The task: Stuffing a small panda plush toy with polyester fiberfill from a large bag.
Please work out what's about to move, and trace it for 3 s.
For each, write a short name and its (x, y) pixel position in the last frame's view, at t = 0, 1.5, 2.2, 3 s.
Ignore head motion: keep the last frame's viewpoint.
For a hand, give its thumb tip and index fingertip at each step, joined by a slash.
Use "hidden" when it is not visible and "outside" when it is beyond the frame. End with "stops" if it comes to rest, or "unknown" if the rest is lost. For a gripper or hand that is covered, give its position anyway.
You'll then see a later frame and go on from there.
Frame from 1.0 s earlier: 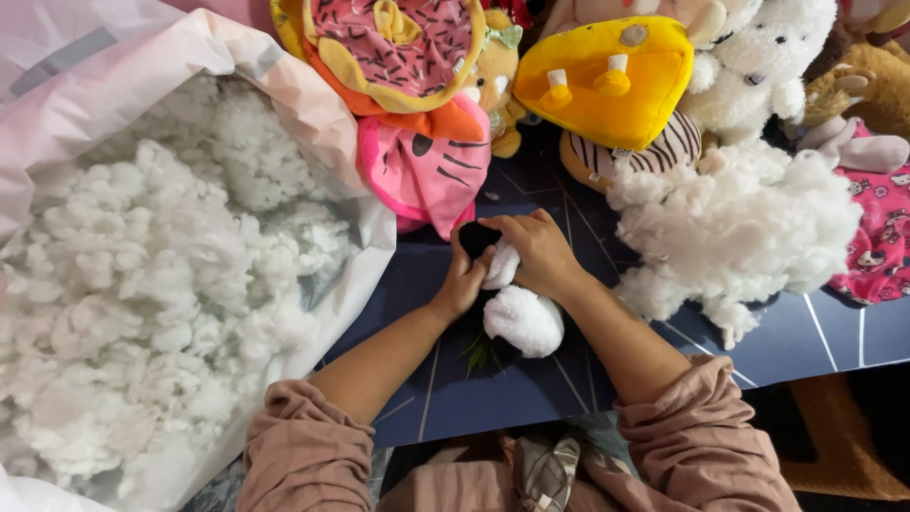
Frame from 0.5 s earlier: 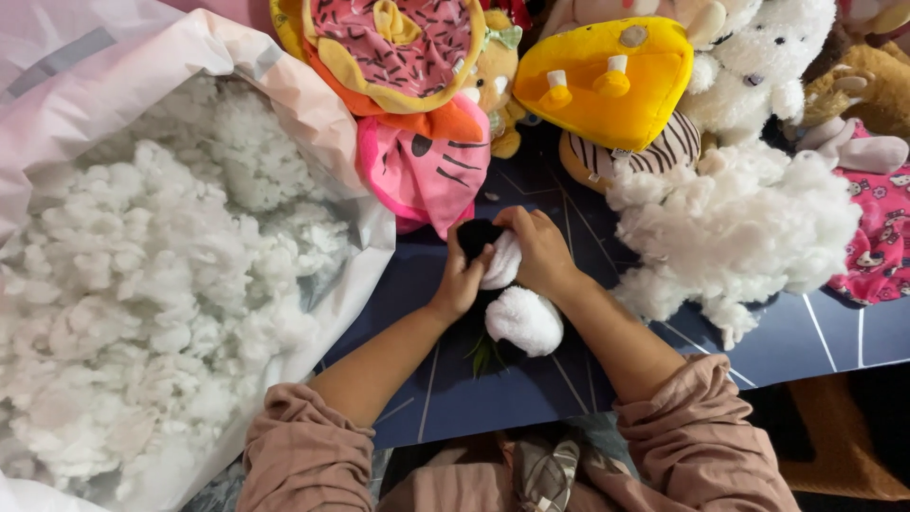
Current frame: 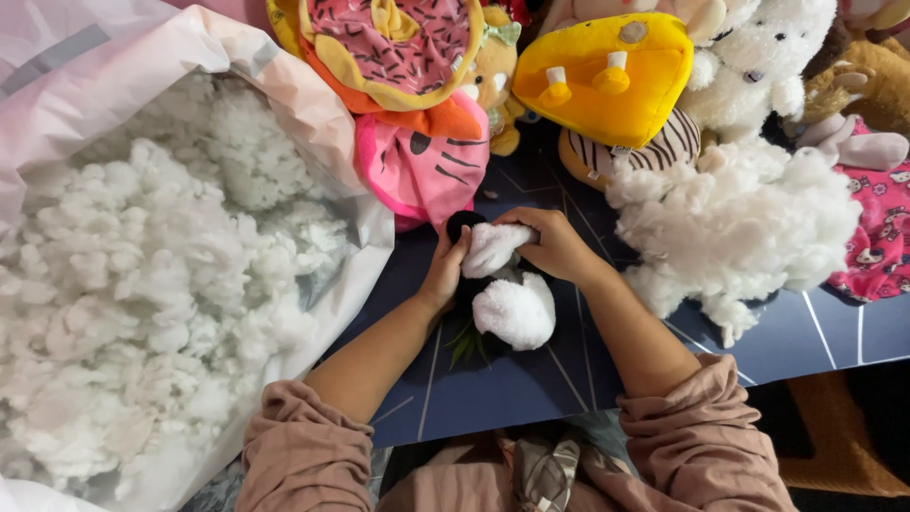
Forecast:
left hand: (465, 226)/(465, 213) (496, 248)/(483, 230) (501, 246)/(488, 217) (487, 237)/(489, 234)
right hand: (520, 242)/(495, 222) (508, 252)/(498, 229) (508, 254)/(485, 213) (504, 277)/(478, 219)

